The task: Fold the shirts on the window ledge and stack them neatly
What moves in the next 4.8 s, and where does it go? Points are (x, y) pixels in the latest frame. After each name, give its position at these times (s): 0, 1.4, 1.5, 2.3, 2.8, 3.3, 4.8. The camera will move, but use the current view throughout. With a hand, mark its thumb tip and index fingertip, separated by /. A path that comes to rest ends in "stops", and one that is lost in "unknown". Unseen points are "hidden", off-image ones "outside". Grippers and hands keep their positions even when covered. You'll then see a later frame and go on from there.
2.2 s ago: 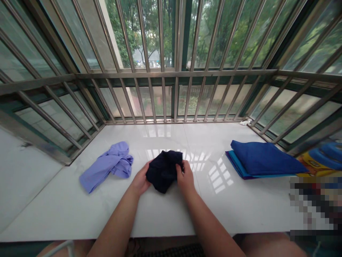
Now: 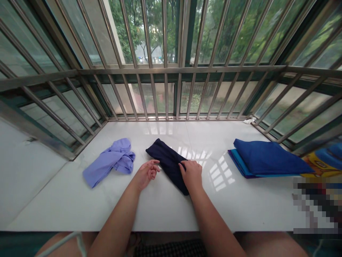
dark navy shirt: (170, 163) (170, 171) (167, 174) (172, 171) (131, 155) (124, 156) (124, 162)
royal blue polo shirt: (267, 156) (267, 156) (267, 156) (267, 156) (267, 156) (267, 156) (177, 158)
left hand: (153, 161)/(158, 162) (133, 157)/(139, 153) (139, 156)/(136, 153) (158, 168)/(160, 167) (150, 164)/(142, 155) (141, 159)/(132, 154) (175, 182)/(185, 173)

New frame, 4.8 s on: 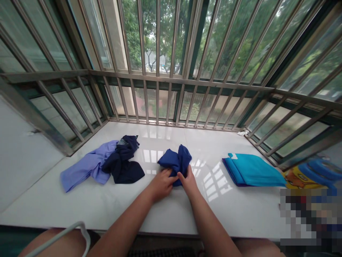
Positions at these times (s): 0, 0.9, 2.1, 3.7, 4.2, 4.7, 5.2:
royal blue polo shirt: (175, 161) (169, 157) (166, 184) (175, 181) (183, 185) (170, 173) (175, 173)
left hand: (171, 185)/(181, 177) (149, 160)/(144, 154) (171, 175)/(171, 172) (177, 183)/(169, 164) (172, 175)/(170, 175) (144, 166)/(147, 165) (176, 193)/(176, 172)
right hand: (177, 170)/(182, 161) (211, 163)/(202, 161) (179, 170)/(179, 164) (186, 174)/(185, 177) (206, 166)/(201, 173) (216, 164)/(205, 164) (212, 169)/(206, 177)

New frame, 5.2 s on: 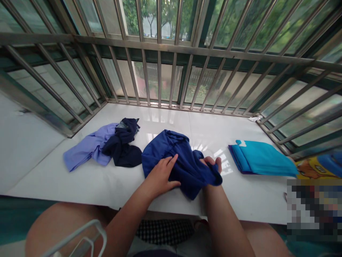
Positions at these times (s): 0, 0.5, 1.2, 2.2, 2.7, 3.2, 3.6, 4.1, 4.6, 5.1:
royal blue polo shirt: (176, 161) (143, 143) (87, 160) (83, 154) stops
turquoise shirt with white print: (263, 157) (263, 157) (263, 157) (263, 157) (265, 157) (240, 133) (164, 149) (174, 148) (176, 151) (175, 143)
left hand: (177, 179)/(178, 158) (131, 143)/(126, 134) (131, 144)/(128, 136) (166, 155)/(164, 160) (165, 153)/(162, 160) (164, 149)/(164, 156) (162, 149)/(163, 144) (174, 160)/(172, 145) (175, 161)/(176, 154) (138, 140)/(139, 139)
right hand: (218, 158)/(210, 165) (217, 148)/(213, 162) (211, 148)/(208, 158) (205, 147)/(197, 154) (244, 152)/(258, 152) (230, 145)/(233, 137) (167, 160)/(168, 151) (192, 149)/(178, 145) (181, 149)/(178, 150) (212, 148)/(207, 146)

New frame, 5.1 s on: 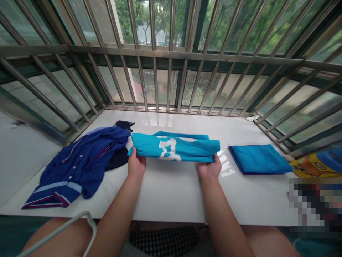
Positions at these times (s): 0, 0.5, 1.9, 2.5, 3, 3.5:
turquoise shirt with white print: (174, 147) (171, 144) (167, 178) (174, 164) (176, 174) (171, 162)
left hand: (136, 146)/(138, 144) (152, 150)/(154, 148) (171, 178)/(161, 174) (144, 148)/(144, 152) (167, 166)/(168, 160) (135, 146)/(139, 148)
right hand: (212, 150)/(206, 148) (188, 153)/(191, 149) (168, 163)/(168, 160) (206, 147)/(199, 144) (179, 169)/(181, 176) (221, 150)/(213, 151)

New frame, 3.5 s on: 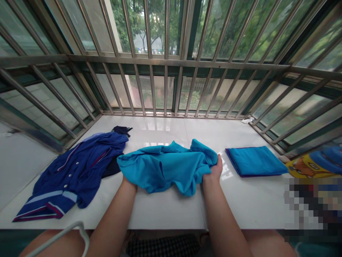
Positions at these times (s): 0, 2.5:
right hand: (218, 153)/(211, 155) (237, 157)/(241, 154)

